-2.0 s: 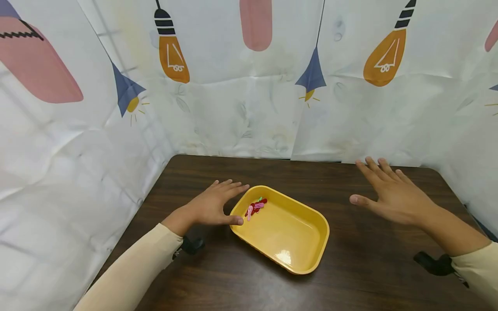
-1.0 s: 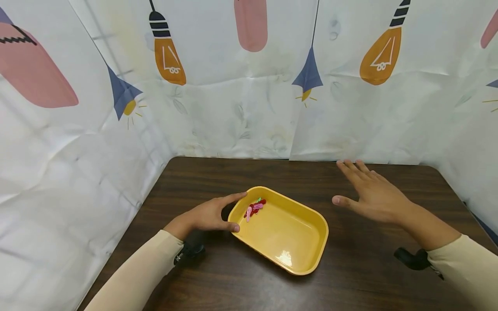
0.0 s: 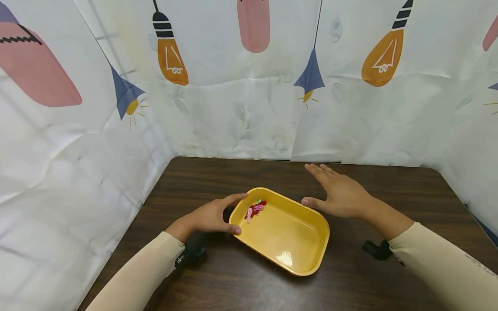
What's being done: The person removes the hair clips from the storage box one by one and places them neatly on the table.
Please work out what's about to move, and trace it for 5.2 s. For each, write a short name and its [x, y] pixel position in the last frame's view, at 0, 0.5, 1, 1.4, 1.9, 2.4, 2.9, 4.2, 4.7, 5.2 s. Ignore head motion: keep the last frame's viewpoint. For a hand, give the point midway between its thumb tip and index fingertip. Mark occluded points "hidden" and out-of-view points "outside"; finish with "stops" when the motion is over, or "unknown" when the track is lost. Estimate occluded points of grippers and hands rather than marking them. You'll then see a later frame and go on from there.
right hand: [298, 183] [287, 185] [275, 187] [267, 188] [259, 191] [251, 199] [245, 208] [241, 218] [242, 220] [243, 222]

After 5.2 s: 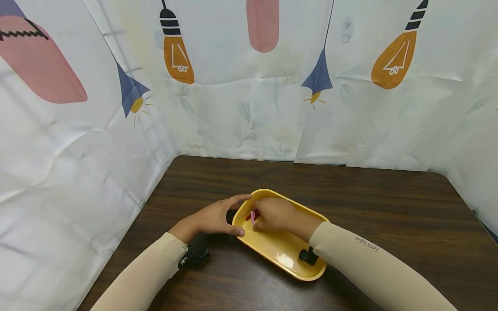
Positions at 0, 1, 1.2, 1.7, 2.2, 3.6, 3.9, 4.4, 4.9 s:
pink hair clip: [253, 217] [252, 220] [252, 220] [252, 219] [254, 220] [279, 200] [285, 198] [301, 201] [316, 201]
right hand: [247, 224] [244, 227] [244, 227] [244, 227] [246, 229] [270, 206] [276, 205] [294, 208] [309, 208]

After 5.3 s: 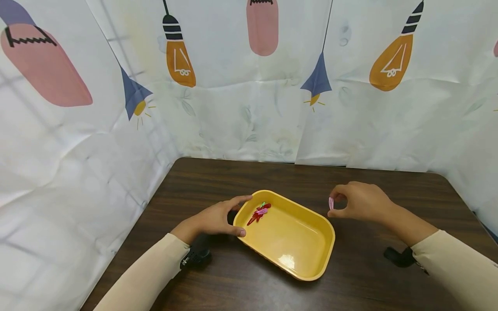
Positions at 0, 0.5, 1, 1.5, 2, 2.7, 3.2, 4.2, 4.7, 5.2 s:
pink hair clip: [331, 204] [346, 207] [355, 214] [356, 222] [356, 225] stops
right hand: [325, 211] [339, 214] [348, 223] [350, 231] [350, 233] [345, 218] [326, 203] [285, 196] [270, 198] [258, 202]

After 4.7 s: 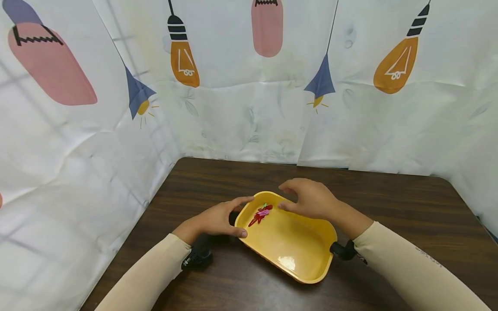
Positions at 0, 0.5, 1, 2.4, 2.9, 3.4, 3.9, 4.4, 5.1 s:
red hair clip: [254, 219] [254, 219] [254, 219] [254, 219] [253, 221] [254, 221] [254, 221] [256, 219] [263, 210]
right hand: [272, 200] [260, 203] [251, 214] [250, 227] [248, 227] [245, 228] [246, 228] [249, 226] [255, 216]

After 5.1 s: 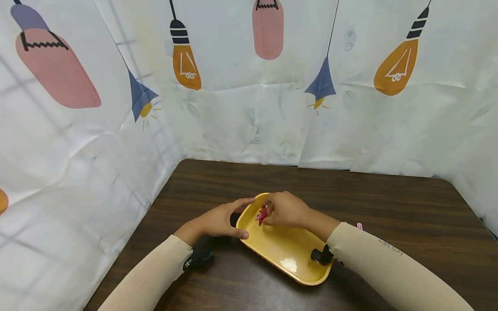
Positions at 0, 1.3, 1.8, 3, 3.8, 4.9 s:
red hair clip: [264, 211] [294, 196] [309, 196] [341, 205] [358, 218] [367, 230]
right hand: [256, 217] [287, 201] [303, 201] [335, 209] [352, 220] [361, 234]

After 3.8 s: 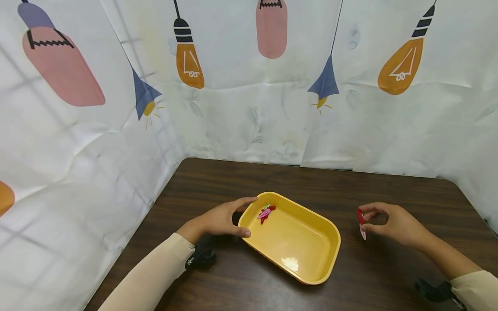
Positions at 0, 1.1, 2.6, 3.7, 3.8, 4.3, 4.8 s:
red hair clip: [361, 218] [370, 231] [369, 232] [369, 232] [369, 232] hidden hidden
right hand: [355, 220] [364, 234] [345, 207] [307, 199] [304, 198] [289, 198] [280, 199]

